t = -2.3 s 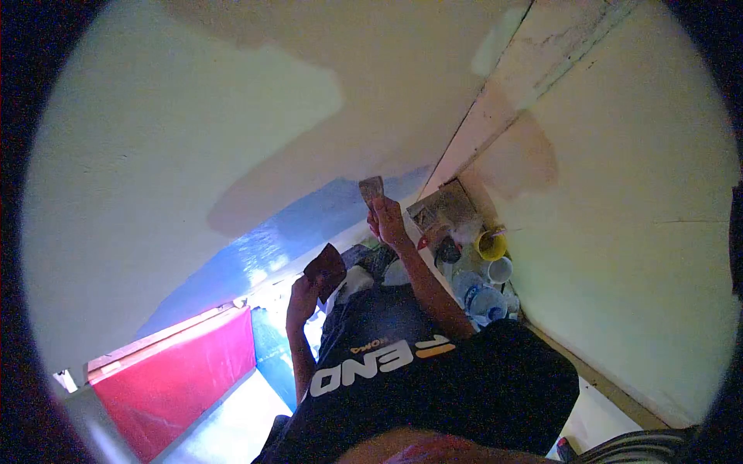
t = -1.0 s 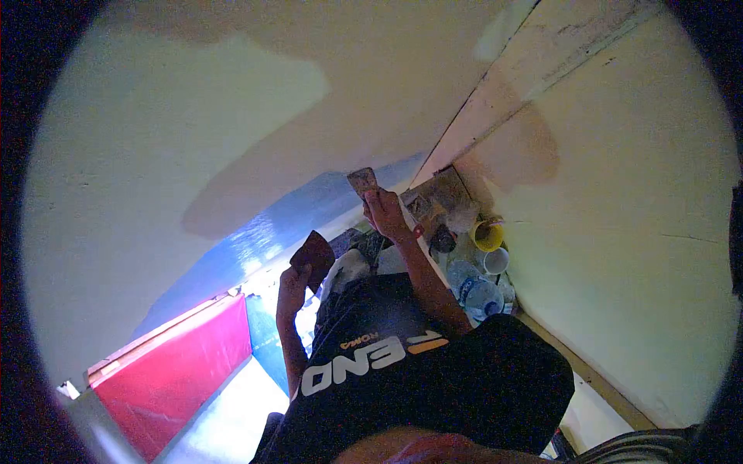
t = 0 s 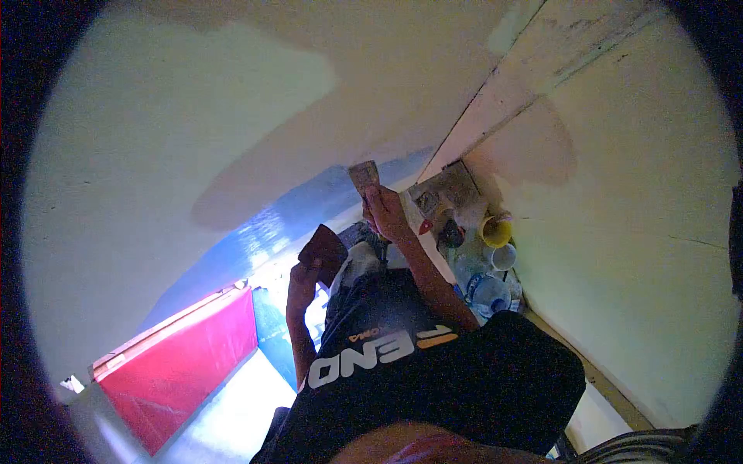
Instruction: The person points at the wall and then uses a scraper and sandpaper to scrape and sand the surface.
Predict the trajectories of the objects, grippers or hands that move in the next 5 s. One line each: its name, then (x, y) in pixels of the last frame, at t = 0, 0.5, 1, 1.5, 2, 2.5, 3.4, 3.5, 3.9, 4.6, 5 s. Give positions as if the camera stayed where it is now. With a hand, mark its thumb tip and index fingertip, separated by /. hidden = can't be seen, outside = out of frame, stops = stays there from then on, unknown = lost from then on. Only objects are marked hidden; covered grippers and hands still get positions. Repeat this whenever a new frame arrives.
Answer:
metal scraper: (367, 182) (368, 182) (370, 179) (374, 180) (377, 176) (374, 177) (364, 178) (366, 176) (365, 176) (365, 178) (356, 224)
dark red sandpaper sheet: (324, 253) (319, 251) (310, 248) (304, 254) (308, 253) (302, 251) (307, 253) (307, 253) (307, 255) (318, 252) (333, 217)
left hand: (312, 260)/(318, 264) (312, 254)/(310, 238) (306, 250)/(301, 238) (300, 255)/(295, 245) (306, 255)/(300, 244) (300, 254)/(293, 243) (306, 256)/(301, 247) (307, 260)/(302, 250) (307, 262)/(303, 254) (318, 266)/(316, 255) (335, 235)/(337, 229)
right hand: (368, 185)/(367, 204) (368, 184)/(368, 203) (372, 182)/(369, 203) (376, 184)/(375, 203) (376, 178)/(377, 196) (373, 179)/(375, 200) (362, 181)/(365, 199) (365, 190)/(369, 206) (364, 179)/(366, 199) (365, 191)/(370, 211) (361, 237)/(379, 244)

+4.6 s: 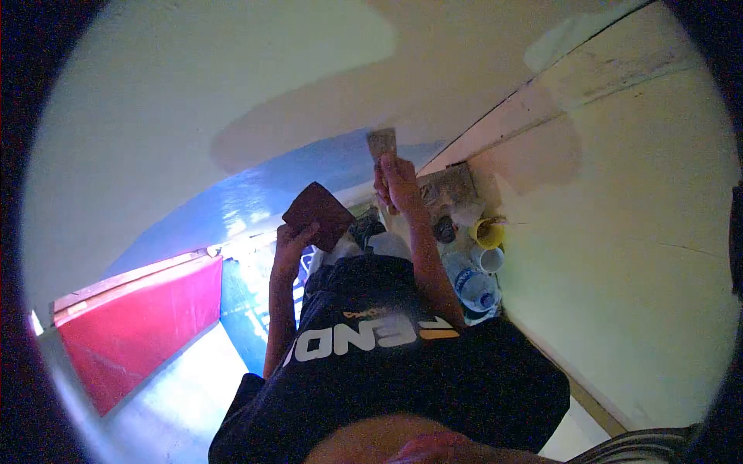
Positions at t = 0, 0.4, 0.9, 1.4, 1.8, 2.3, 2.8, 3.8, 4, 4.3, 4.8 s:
metal scraper: (383, 151) (365, 193) (391, 193) (396, 177) (366, 164) (364, 171) (376, 167) (384, 168) (390, 169) (376, 175) (384, 174)
dark red sandpaper sheet: (318, 216) (340, 184) (340, 211) (338, 226) (278, 226) (284, 219) (288, 215) (290, 216) (293, 219) (289, 216) (295, 225)
left hand: (315, 229)/(314, 220) (339, 202)/(341, 197) (330, 221)/(338, 205) (329, 234)/(336, 219) (278, 236)/(281, 230) (276, 228)/(277, 225) (276, 221)/(272, 223) (280, 222)/(277, 227) (285, 227)/(281, 227) (279, 223)/(276, 222) (289, 233)/(289, 222)
right hand: (381, 162)/(380, 184) (367, 207)/(383, 219) (391, 214)/(387, 212) (372, 191)/(400, 165) (340, 181)/(379, 157) (339, 177)/(381, 153) (351, 171)/(391, 152) (362, 174)/(391, 160) (368, 171)/(397, 160) (356, 178)/(384, 164) (367, 174)/(397, 164)

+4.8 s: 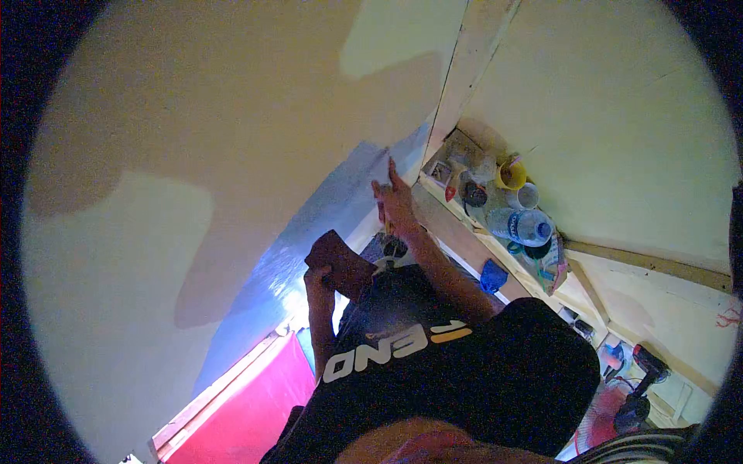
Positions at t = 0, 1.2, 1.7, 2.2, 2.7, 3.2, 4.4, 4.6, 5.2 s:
dark red sandpaper sheet: (338, 264) (340, 274) (341, 276) (341, 280) (340, 278) (338, 274) (330, 275) stops
left hand: (336, 274)/(331, 265) (334, 274)/(326, 262) (335, 277)/(331, 266) (333, 282)/(330, 271) (331, 280)/(328, 268) (327, 276)/(326, 266) stops

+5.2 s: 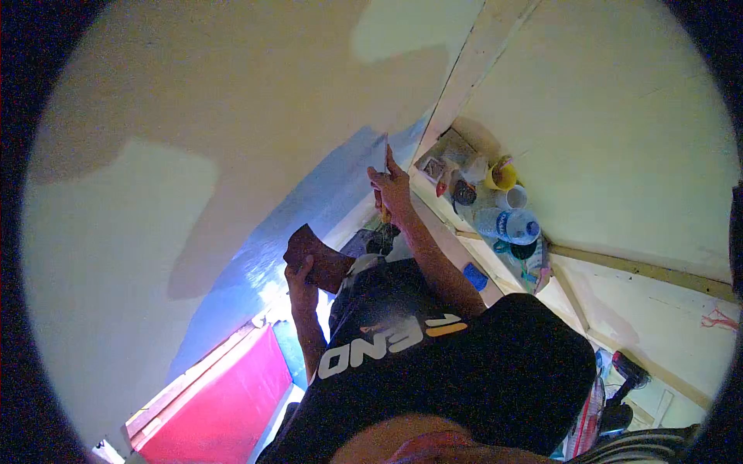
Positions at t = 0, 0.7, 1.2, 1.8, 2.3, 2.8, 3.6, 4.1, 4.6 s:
metal scraper: (385, 164) (390, 162) (387, 165) (396, 153) stops
right hand: (370, 173)/(388, 150) (376, 167)/(392, 147) (372, 171)/(388, 149) (379, 163)/(393, 147) (375, 172)/(393, 148) (372, 169)/(391, 145) (379, 163)/(398, 142) stops

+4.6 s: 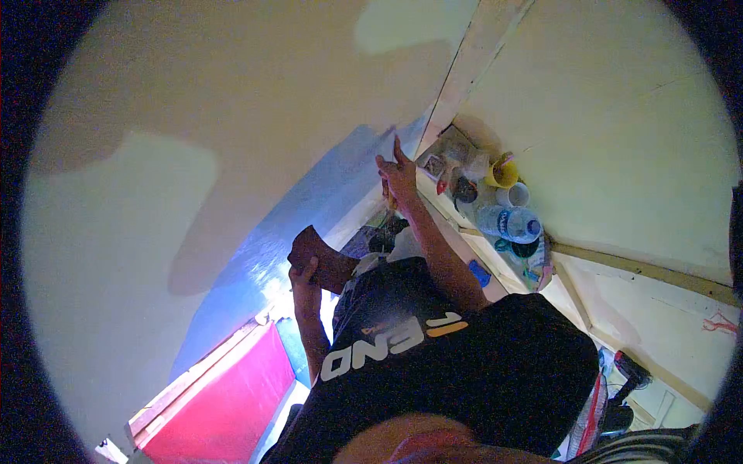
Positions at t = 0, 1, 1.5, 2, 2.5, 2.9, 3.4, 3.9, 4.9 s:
left hand: (315, 261)/(312, 249) (313, 260)/(309, 247) (312, 256)/(309, 245) (311, 255)/(307, 245) (313, 253)/(308, 244) (319, 255)/(314, 246) (325, 258)/(321, 248) (331, 260)/(326, 250) (331, 260)/(325, 250)
right hand: (378, 160)/(396, 139) (379, 161)/(396, 143) (381, 161)/(397, 140) (384, 158)/(400, 140) (386, 158)/(397, 142) (386, 160)/(401, 142) (387, 156)/(402, 140) (389, 154)/(401, 138) (392, 150)/(405, 134)

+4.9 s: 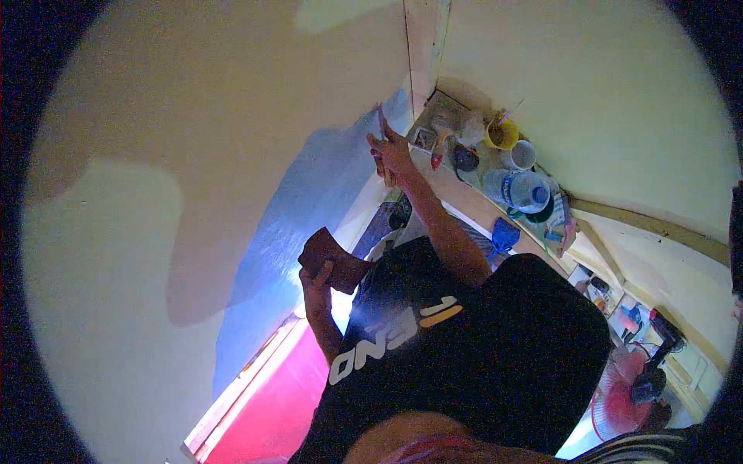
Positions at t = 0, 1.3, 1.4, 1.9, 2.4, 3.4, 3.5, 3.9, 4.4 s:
metal scraper: (381, 132) (385, 128) (378, 167) (376, 205) (395, 147) (359, 128) stops
dark red sandpaper sheet: (333, 261) (335, 244) (335, 233) (338, 206) (317, 224) (330, 221) (329, 220) (326, 216) (332, 213)
left hand: (330, 265)/(324, 255) (334, 244)/(329, 240) (331, 235)/(328, 232) (330, 214)/(337, 208) (312, 232)/(319, 231) (317, 223)/(325, 220) (318, 222)/(327, 220) (313, 217)/(323, 214) (320, 216)/(328, 214)
right hand: (367, 140)/(381, 118) (373, 140)/(384, 118) (365, 182)/(365, 150) (389, 222)/(377, 203) (395, 169)/(397, 171) (361, 129)/(375, 148) (361, 130)/(374, 150) (364, 134)/(377, 153) (357, 133)/(372, 152)

